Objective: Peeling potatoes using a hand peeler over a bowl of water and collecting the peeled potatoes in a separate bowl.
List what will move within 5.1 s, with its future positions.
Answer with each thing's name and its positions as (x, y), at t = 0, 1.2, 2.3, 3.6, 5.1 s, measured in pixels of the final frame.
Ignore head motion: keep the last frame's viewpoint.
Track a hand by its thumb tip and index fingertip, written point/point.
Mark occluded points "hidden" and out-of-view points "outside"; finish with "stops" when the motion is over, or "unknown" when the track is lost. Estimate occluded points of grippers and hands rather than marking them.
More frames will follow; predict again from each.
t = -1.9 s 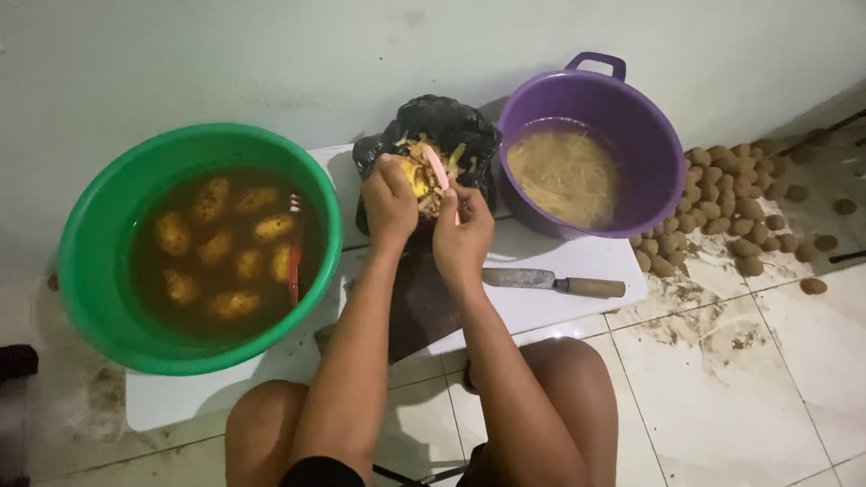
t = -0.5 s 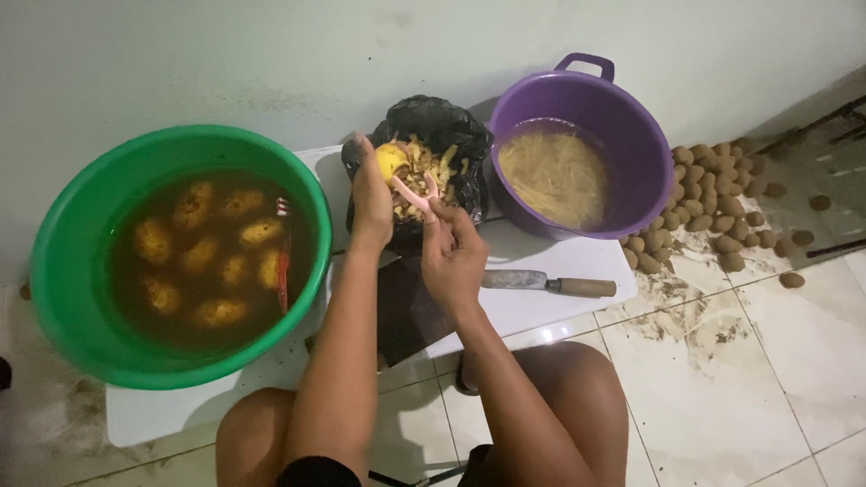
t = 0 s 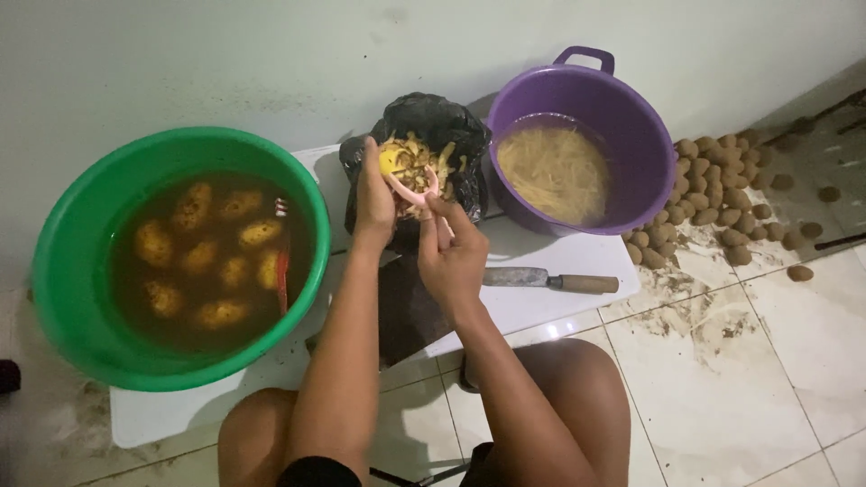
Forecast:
yellow partly peeled potato: (390, 161) (403, 177) (398, 177) (400, 178) (405, 174)
pink hand peeler: (422, 200) (437, 170) (419, 187) (429, 197) (425, 207)
left hand: (375, 131)/(412, 141) (399, 177)/(384, 159) (379, 157)/(387, 167) (388, 154)/(399, 171) (390, 161)/(408, 174)
right hand: (429, 212)/(425, 199) (449, 188)/(440, 187) (426, 204)/(424, 195) (440, 213)/(437, 209) (433, 223)/(428, 215)

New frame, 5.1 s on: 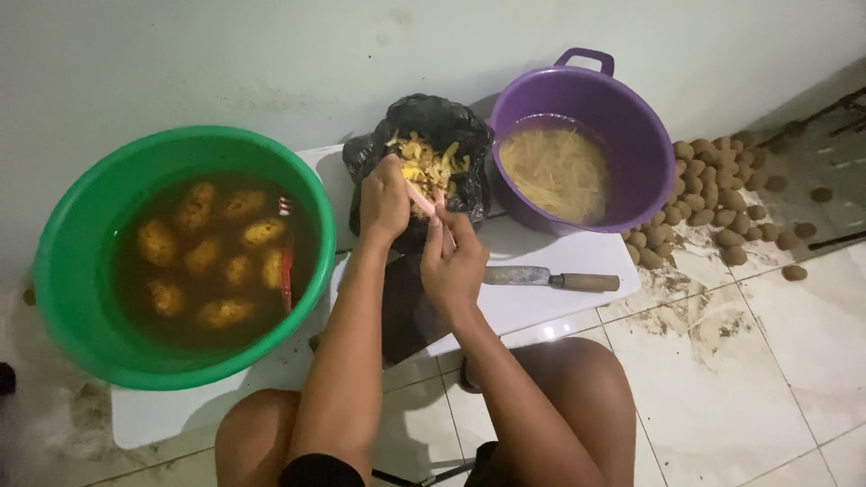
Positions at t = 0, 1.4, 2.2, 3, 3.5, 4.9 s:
yellow partly peeled potato: (409, 174) (390, 139) (401, 168) (410, 177) (403, 180) (403, 175)
pink hand peeler: (429, 207) (457, 164) (424, 203) (427, 180) (433, 166) (423, 197)
left hand: (395, 162)/(411, 175) (364, 123)/(396, 135) (373, 157)/(407, 160) (386, 162)/(396, 172) (375, 156)/(398, 176) (376, 163)/(397, 180)
right hand: (437, 223)/(433, 215) (471, 185)/(465, 189) (428, 211)/(424, 208) (437, 192)/(434, 186) (446, 183)/(440, 181) (430, 207)/(425, 201)

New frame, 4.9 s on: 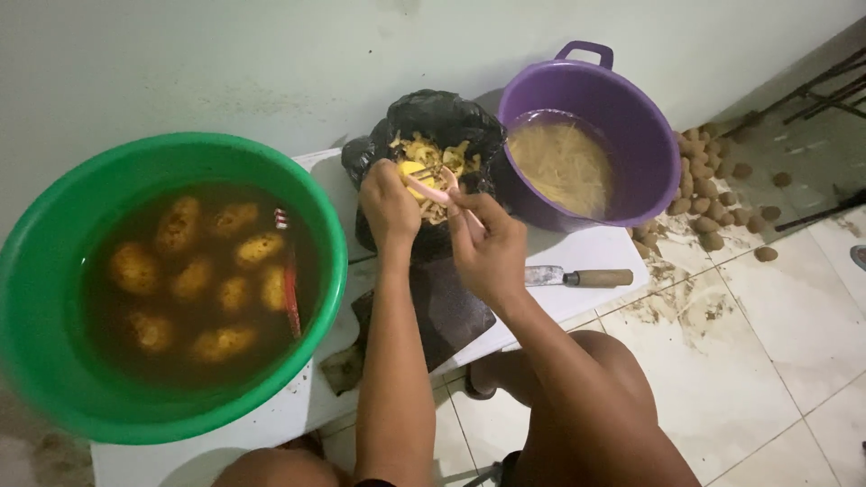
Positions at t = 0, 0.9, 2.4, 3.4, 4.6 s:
yellow partly peeled potato: (413, 177) (446, 185) (418, 171) (424, 171) (425, 168)
pink hand peeler: (445, 199) (460, 157) (449, 205) (460, 149) (443, 187)
left hand: (384, 166)/(406, 183) (419, 164)/(432, 180) (399, 164)/(422, 154) (406, 152)/(441, 169) (406, 166)/(413, 151)
right hand: (454, 210)/(448, 203) (473, 176)/(467, 172) (453, 220)/(449, 211) (475, 168)/(466, 166) (449, 203)/(444, 195)

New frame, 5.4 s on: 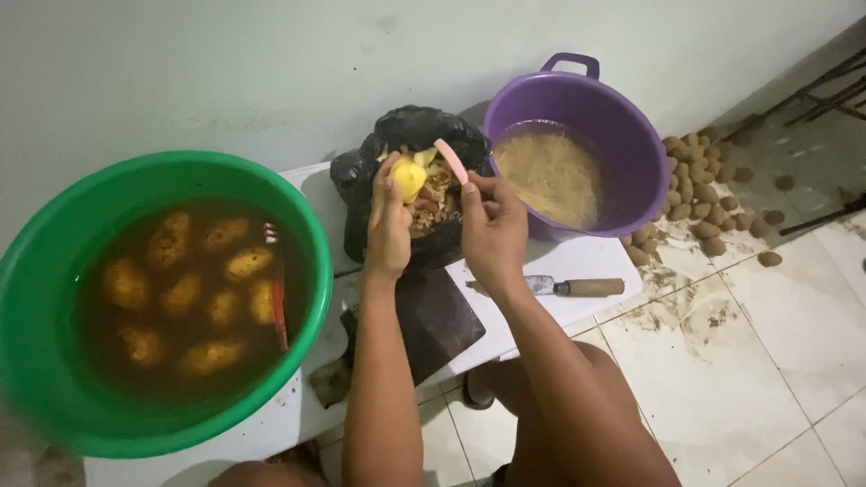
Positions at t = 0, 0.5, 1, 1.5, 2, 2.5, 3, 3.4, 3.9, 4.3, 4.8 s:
yellow partly peeled potato: (407, 177) (400, 168) (404, 177) (427, 181) (401, 175) (409, 189) (389, 187) (390, 193) (396, 188) (418, 200) (388, 194)
pink hand peeler: (456, 166) (434, 195) (434, 187) (439, 160) (434, 200) (423, 174) (443, 176) (432, 211) (420, 216) (431, 182) (440, 189)
left hand: (388, 176)/(398, 152) (400, 186)/(383, 150) (409, 177)/(397, 154) (435, 192)/(423, 163) (418, 182)/(387, 153) (422, 198)/(408, 164) (360, 171)/(394, 174) (361, 169)/(408, 176) (410, 184)/(392, 181) (416, 186)/(429, 191) (378, 165)/(398, 195)
right hand: (470, 191)/(465, 184) (440, 213)/(437, 203) (440, 193)/(434, 182) (455, 180)/(449, 174) (441, 215)/(435, 209) (439, 193)/(433, 190) (459, 195)/(450, 192) (448, 228)/(440, 215) (431, 230)/(425, 226) (427, 198)/(423, 191) (460, 214)/(453, 209)

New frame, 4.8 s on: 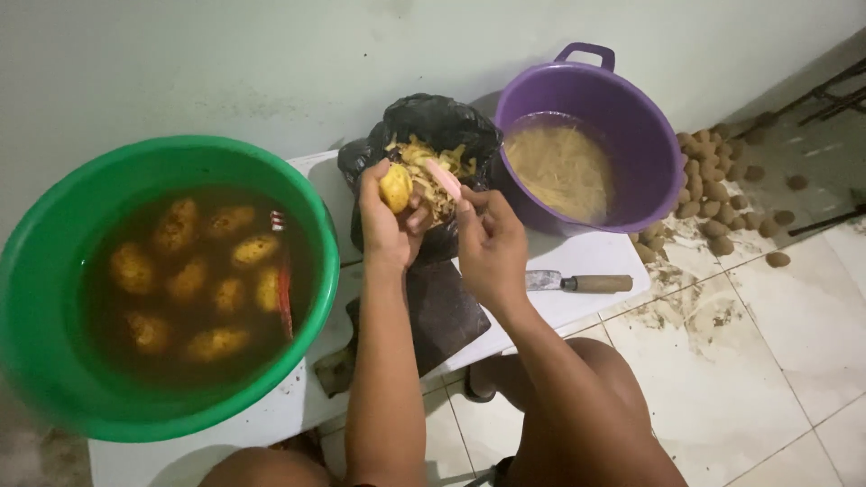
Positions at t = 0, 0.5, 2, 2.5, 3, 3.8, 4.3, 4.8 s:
yellow partly peeled potato: (395, 187) (414, 184) (412, 183) (405, 188) (401, 190) (396, 164) (405, 177) (409, 187)
pink hand peeler: (448, 183) (431, 206) (435, 186) (426, 201) (453, 166) (439, 200) (428, 208) (439, 202)
left hand: (385, 156)/(405, 188) (403, 166)/(424, 160) (387, 171)/(407, 174) (393, 172)/(406, 181) (374, 156)/(419, 184) (365, 168)/(405, 156) (432, 181)/(378, 162) (399, 168)/(414, 176)
right hand: (468, 209)/(461, 203) (437, 226)/(433, 218) (449, 206)/(441, 195) (432, 218)/(426, 212) (472, 189)/(463, 186) (452, 217)/(447, 207) (438, 227)/(433, 221) (452, 222)/(444, 214)

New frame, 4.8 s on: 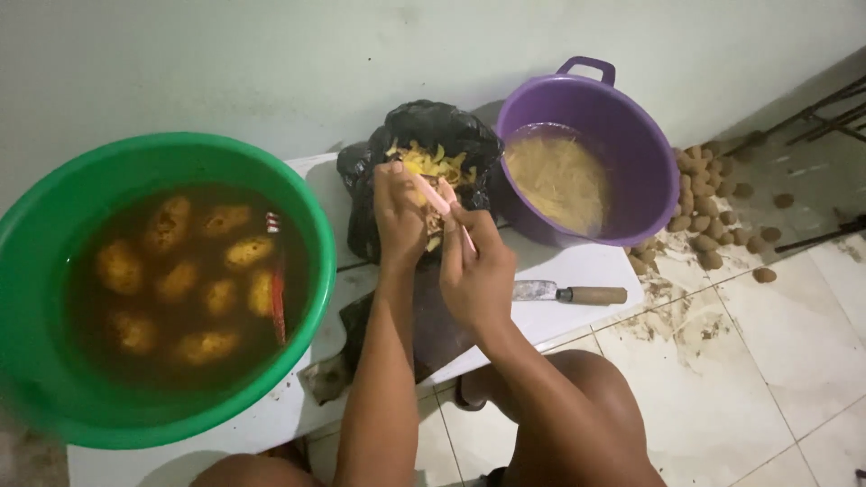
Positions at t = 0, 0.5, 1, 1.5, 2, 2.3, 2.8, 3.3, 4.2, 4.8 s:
yellow partly peeled potato: (411, 189) (411, 185) (408, 177) (430, 189) (393, 185) (401, 184) (406, 191) (407, 173) (402, 178) (409, 181)
pink hand peeler: (442, 206) (453, 174) (436, 209) (446, 172) (433, 214) (426, 214) (430, 199) (454, 176) (423, 217) (432, 207)
left hand: (402, 170)/(416, 177) (382, 168)/(409, 178) (390, 171)/(389, 157) (411, 167)/(424, 178) (388, 170)/(407, 185) (399, 176)/(403, 168) (400, 162)/(419, 160) (383, 162)/(420, 156) (379, 173)/(395, 150) (437, 174)/(397, 163)
right hand: (455, 226)/(447, 218) (471, 195)/(458, 195) (448, 225)/(441, 219) (465, 197)/(457, 193) (446, 229)/(441, 225) (436, 236)/(432, 234) (434, 220)/(431, 213) (473, 204)/(464, 198) (434, 242)/(430, 237) (438, 223)/(436, 217)

